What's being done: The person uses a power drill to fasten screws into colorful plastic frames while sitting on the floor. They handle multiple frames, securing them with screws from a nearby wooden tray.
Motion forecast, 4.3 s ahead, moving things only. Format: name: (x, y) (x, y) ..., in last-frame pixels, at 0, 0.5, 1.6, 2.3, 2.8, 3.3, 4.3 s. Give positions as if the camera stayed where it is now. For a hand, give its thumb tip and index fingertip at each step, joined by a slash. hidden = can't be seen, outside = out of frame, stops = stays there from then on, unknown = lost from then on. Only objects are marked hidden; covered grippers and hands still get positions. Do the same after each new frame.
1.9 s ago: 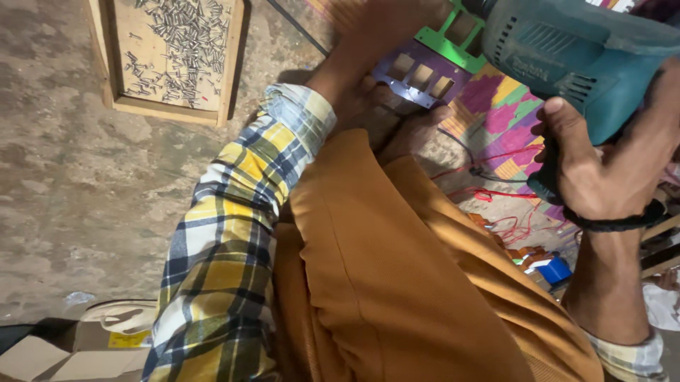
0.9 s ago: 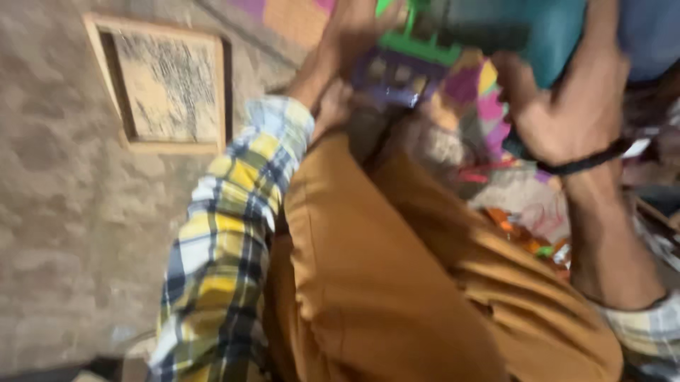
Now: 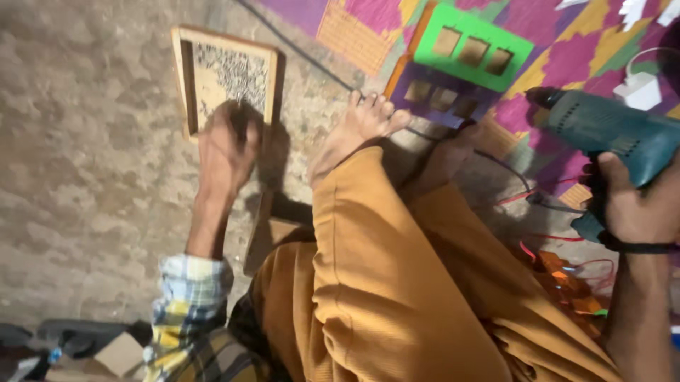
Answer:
teal power drill: (611, 133) (607, 131) (620, 127) (617, 125) (611, 144) (586, 164) (479, 195)
green switch frame: (473, 49) (468, 53) (472, 44) outside outside hidden hidden
purple switch frame: (441, 99) (425, 95) (430, 88) (392, 31) (370, 32) hidden hidden
left hand: (250, 116)/(239, 98) (463, 101)/(502, 55) (468, 105)/(510, 68) (388, 58)/(460, 10) (359, 46)/(424, 1) unknown
right hand: (609, 153)/(640, 139) (597, 151)/(644, 137) (609, 149)/(658, 135) (601, 148)/(649, 135) (596, 164)/(645, 145) (579, 193)/(628, 168) outside

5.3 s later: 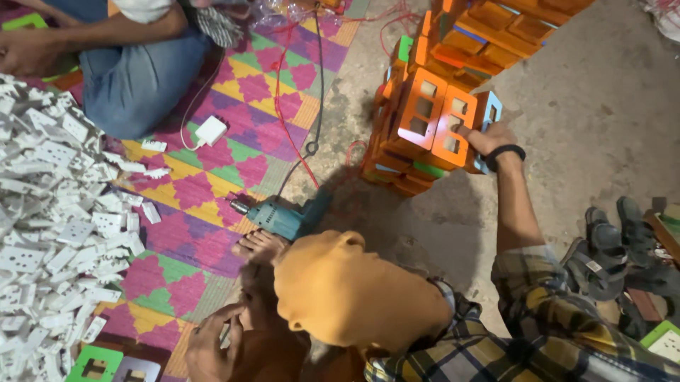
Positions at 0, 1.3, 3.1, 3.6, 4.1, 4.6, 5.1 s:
teal power drill: (278, 219) (278, 219) (194, 226) (236, 144) (218, 224) (213, 232) (217, 238)
light blue switch frame: (487, 125) (126, 337) (130, 345) (133, 337) (136, 329) (115, 347) (111, 343)
orange switch frame: (455, 127) (185, 326) (157, 347) stops
left hand: (234, 316)/(238, 304) (181, 348)/(157, 312) (178, 278)/(160, 275) unknown
right hand: (459, 131)/(478, 138) (247, 267)/(231, 257) (189, 269)/(166, 266) (256, 188)/(254, 186) (216, 270)/(189, 263) (211, 281)/(178, 267) (217, 275)/(195, 250)

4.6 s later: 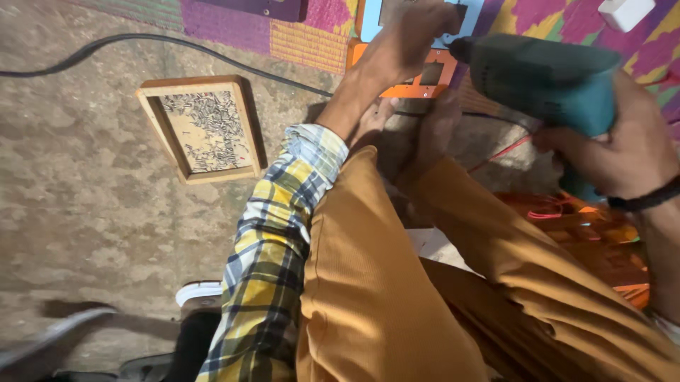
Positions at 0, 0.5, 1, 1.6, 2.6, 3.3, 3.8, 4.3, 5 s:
teal power drill: (547, 83) (521, 79) (498, 83) (489, 60) (497, 110) (489, 107) (499, 120) (462, 122) (465, 119)
left hand: (430, 35)/(451, 26) (422, 52)/(423, 44) (405, 33)/(417, 28) (416, 52)/(431, 39) (416, 69)/(418, 57) (411, 85)/(419, 76) (369, 38)/(369, 34) (372, 93)/(368, 65) (376, 85)/(382, 70)
right hand: (547, 137)/(559, 81) (540, 134)/(558, 85) (520, 129)/(538, 66) (508, 108)/(520, 47) (530, 149)/(534, 92) (514, 146)/(521, 90) (524, 169)/(532, 102) (480, 167)/(479, 99) (486, 163)/(479, 101)

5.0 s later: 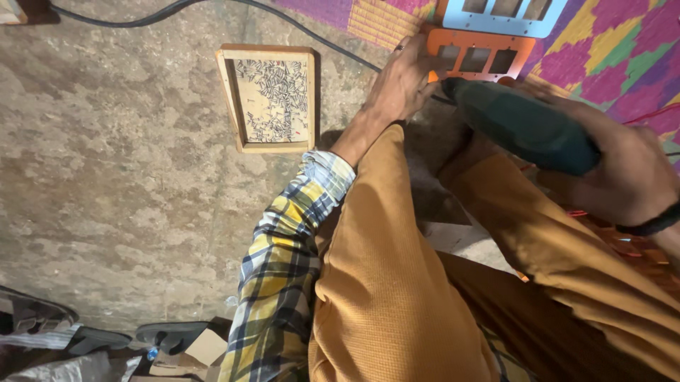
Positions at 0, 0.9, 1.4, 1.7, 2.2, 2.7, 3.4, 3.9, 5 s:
teal power drill: (523, 125) (527, 101) (523, 110) (516, 107) (514, 112) (501, 110) (544, 93) (526, 98) (531, 99)
left hand: (431, 84)/(441, 69) (408, 120)/(403, 112) (398, 74)/(395, 71) (415, 84)/(410, 72) (418, 86)/(414, 70) (421, 84)/(416, 70) (421, 70)/(415, 66) (417, 64)/(419, 46) (431, 53)/(432, 39)
right hand: (542, 172)/(546, 107) (524, 164)/(520, 94) (529, 165)/(540, 100) (530, 161)/(543, 105) (525, 164)/(533, 108) (512, 164)/(551, 97) (539, 137)/(574, 79) (523, 141)/(544, 92) (522, 141)/(548, 90)

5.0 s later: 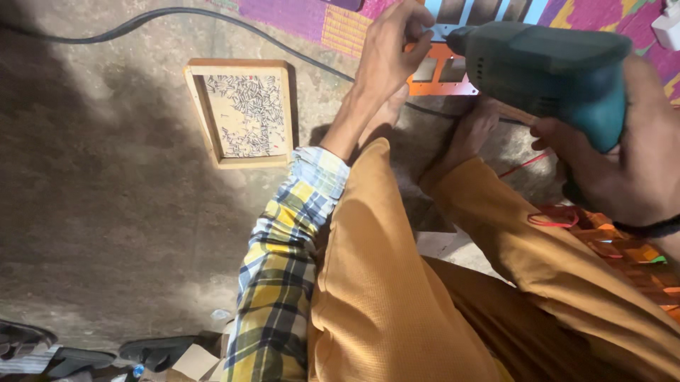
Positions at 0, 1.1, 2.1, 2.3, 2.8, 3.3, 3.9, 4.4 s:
teal power drill: (552, 76) (578, 38) outside outside outside outside stops
light blue switch frame: (483, 13) (483, 13) (492, 7) (480, 9) (384, 23) (384, 23) outside outside
orange switch frame: (446, 70) (446, 70) (446, 70) (446, 70) (446, 70) (446, 70) (446, 70) (420, 50)
left hand: (424, 35)/(426, 19) (440, 33)/(438, 27) outside outside outside (238, 144)/(209, 120) (444, 33)/outside (436, 53)/outside
right hand: (540, 124)/(573, 64) (582, 89)/outside (619, 10)/outside (614, 13)/outside outside outside (666, 84)/outside (663, 86)/outside

